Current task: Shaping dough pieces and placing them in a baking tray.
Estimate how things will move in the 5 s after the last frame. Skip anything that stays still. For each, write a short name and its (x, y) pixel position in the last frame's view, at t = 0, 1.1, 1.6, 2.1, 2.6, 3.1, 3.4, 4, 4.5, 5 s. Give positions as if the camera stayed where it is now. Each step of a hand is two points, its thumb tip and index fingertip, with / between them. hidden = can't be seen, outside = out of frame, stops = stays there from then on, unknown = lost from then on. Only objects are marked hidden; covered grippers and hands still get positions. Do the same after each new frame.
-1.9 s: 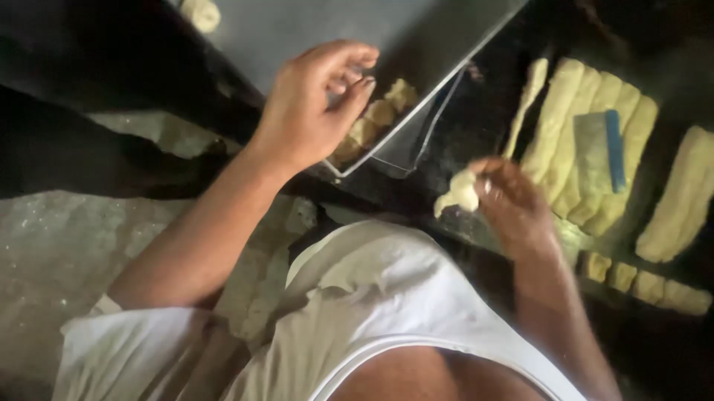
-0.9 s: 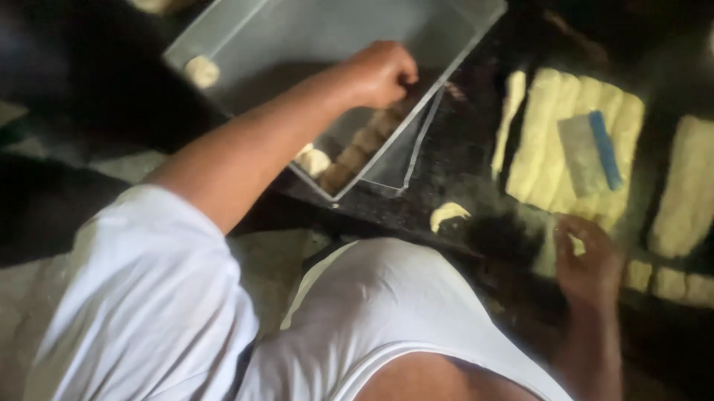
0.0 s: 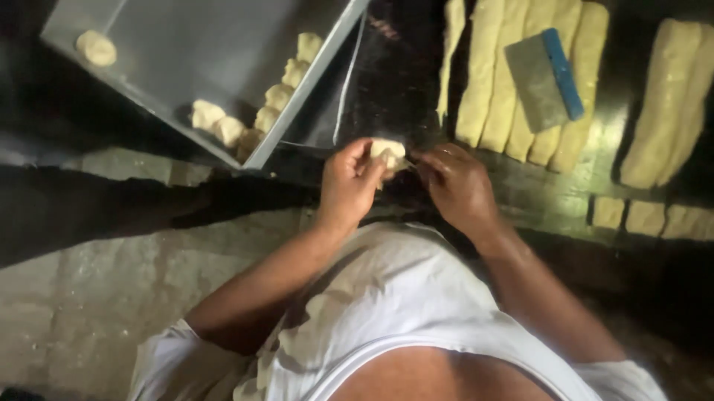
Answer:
small dough piece: (387, 154) (433, 156) (444, 162) (445, 152) (432, 149) (423, 150) (407, 169) (312, 0) (323, 12) (285, 12)
left hand: (385, 161)/(392, 148) (434, 158)/(441, 156) (426, 156)/(430, 148) (445, 181)/(446, 131) (427, 149)/(432, 134) (374, 123)/(366, 76) (277, 71)/(266, 32) outside (360, 9)/outside (326, 27)/(321, 21)
right hand: (423, 168)/(416, 151) (450, 149)/(466, 141) (460, 161)/(457, 161) (456, 147)/(466, 137) (445, 163)/(435, 154) (441, 144)/(436, 137) (420, 166)/(419, 146) outside (486, 127)/(482, 120) (502, 159)/(503, 144)

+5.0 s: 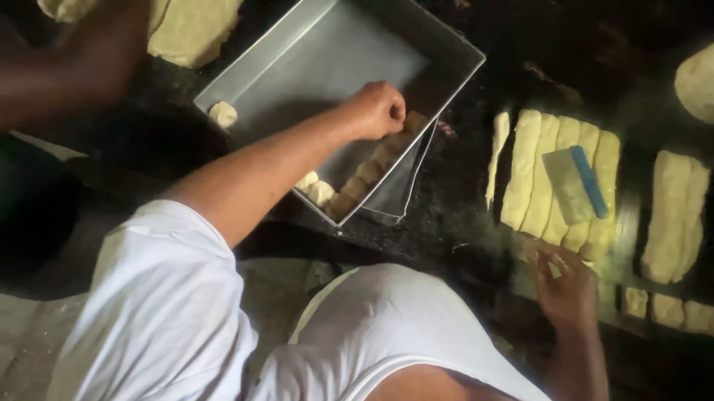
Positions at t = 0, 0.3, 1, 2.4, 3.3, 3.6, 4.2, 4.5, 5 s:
small dough piece: (635, 302) (635, 302) (635, 302) (462, 219) (475, 237) (498, 241) (486, 224) (474, 234) (462, 243)
left hand: (399, 129)/(396, 124) (405, 105)/(399, 99) (397, 83)/(395, 84) (455, 221)/(459, 209) (474, 232)/(477, 216) (493, 255)/(480, 251) (493, 233)/(498, 223) (476, 242)/(468, 204) (422, 148)/(428, 121)
right hand: (536, 258)/(537, 245) (557, 261)/(562, 250) (641, 302)/(643, 291) (485, 252)/(481, 242) (486, 260)/(489, 254) (502, 249)/(500, 237) (498, 257)/(506, 255) (488, 248)/(486, 230) (463, 249)/(469, 233)

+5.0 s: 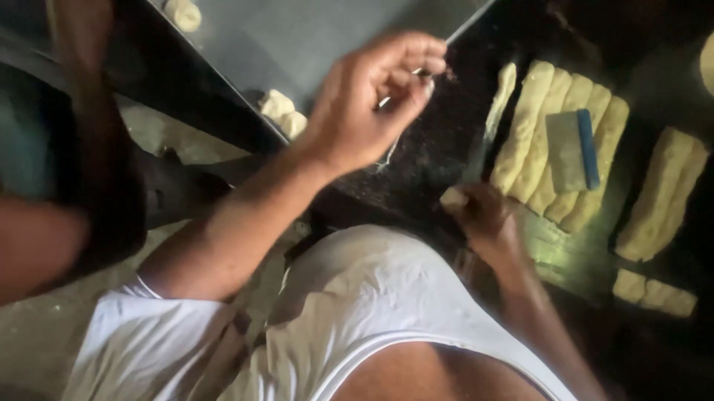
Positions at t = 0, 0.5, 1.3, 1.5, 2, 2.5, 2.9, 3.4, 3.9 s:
small dough piece: (453, 199) (455, 42) (440, 41) (435, 40) (425, 39) stops
small dough piece: (629, 286) (629, 286) (629, 286) (610, 287) (567, 287) (461, 201) (468, 206) (473, 202) (463, 202)
left hand: (429, 82)/(441, 48) (458, 4)/outside (444, 40)/(450, 32) (447, 58)/(447, 24) (475, 203)/(493, 183) (453, 198)/(458, 206) (456, 197)/(460, 187) (469, 208)/(481, 198) (458, 206)/(457, 198)
right hand: (453, 205)/(462, 189) (523, 27)/(531, 11) (524, 236)/(527, 228) (582, 252)/(581, 246) (563, 295)/(575, 300) (457, 213)/(470, 194) (466, 210)/(466, 203) (469, 204)/(486, 191) (474, 203)/(481, 187)

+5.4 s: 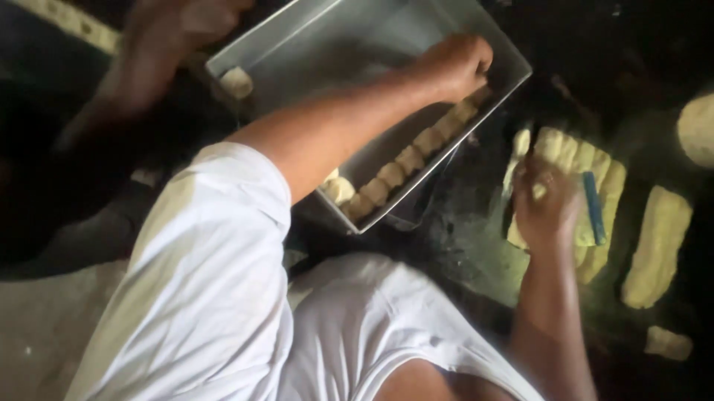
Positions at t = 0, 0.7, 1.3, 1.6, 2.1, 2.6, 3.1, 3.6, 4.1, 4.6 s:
small dough piece: (480, 95) hidden hidden (450, 98) stops
small dough piece: (658, 341) (658, 341) (580, 331) (508, 292) (499, 274) (451, 252) (464, 248) (470, 240) (455, 257) (444, 251)
left hand: (483, 78)/(478, 71) (451, 91)/(452, 87) (498, 249)/(514, 227) (480, 302)/(480, 290) (483, 267)/(485, 262) (437, 252)/(423, 249) (452, 255)/(452, 221) (470, 245)/(474, 244) (460, 244)/(461, 192) (403, 240)/(413, 207)
right hand: (522, 173)/(527, 161) (513, 305)/(517, 296) (565, 335)/(580, 329) (497, 282)/(507, 269) (493, 261)/(495, 253) (508, 308)/(514, 306) (469, 235)/(471, 226) (472, 271)/(473, 263) (464, 259)/(466, 250) (455, 254)/(456, 238)

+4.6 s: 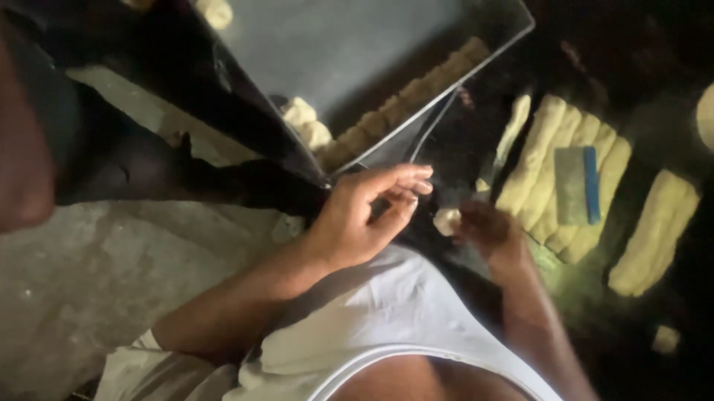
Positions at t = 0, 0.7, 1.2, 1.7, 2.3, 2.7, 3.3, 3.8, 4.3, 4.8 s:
small dough piece: (447, 221) (490, 21) stops
small dough piece: (666, 340) hidden hidden (657, 342) (446, 205) (387, 184) (415, 176) (465, 205) (471, 214) (475, 211)
thin dough offcut: (513, 126) (513, 126) (513, 126) (513, 126) (513, 126) (498, 98) (511, 102) stops
left hand: (409, 202)/(423, 167) (370, 186)/(375, 156) (399, 204)/(416, 179) (466, 234)/(485, 220) (429, 204)/(432, 200) (383, 193)/(389, 175) (410, 177)/(419, 164) (457, 216)/(457, 210) (460, 206)/(465, 196) (466, 224)/(467, 207)
right hand: (458, 224)/(461, 208) (572, 24)/(563, 29) (550, 50)/(544, 43) (663, 353)/(666, 340) (463, 202)/(469, 184) (487, 131)/(496, 123) (433, 243)/(424, 241) (465, 197)/(472, 194) (466, 214)/(468, 213) (477, 201)/(483, 195)

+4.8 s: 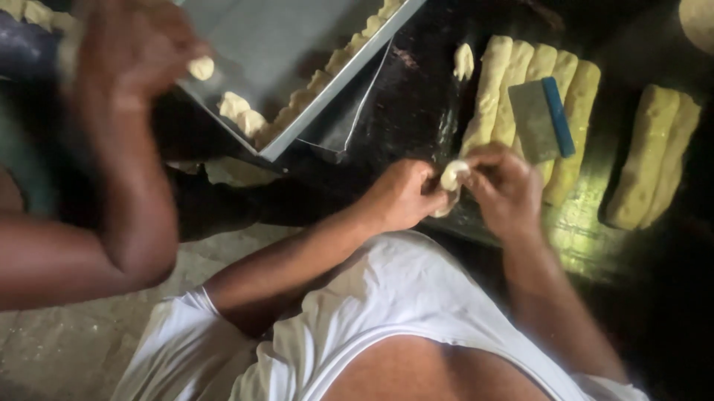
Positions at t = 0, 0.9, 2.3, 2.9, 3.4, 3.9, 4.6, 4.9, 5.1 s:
small dough piece: (453, 177) (426, 177) (317, 127) (292, 118) (270, 111) stops
long dough strip: (577, 133) (577, 133) (577, 133) (591, 153) (587, 181) (663, 287) (622, 255) (629, 259) (629, 255)
left hand: (454, 192)/(451, 176) (429, 184)/(422, 157) (305, 121)/(303, 123) (311, 98)/(315, 72) (494, 222)/(511, 197) (533, 246)/(541, 233) (548, 238)/(560, 221) (534, 236)/(544, 222) (530, 236)/(542, 223)
right hand: (462, 168)/(466, 161) (435, 178)/(433, 153) (431, 143)/(428, 131) (594, 109)/(594, 103) (599, 203)/(622, 187) outside (603, 275)/(629, 255) (604, 277)/(619, 259) (583, 266)/(609, 247)

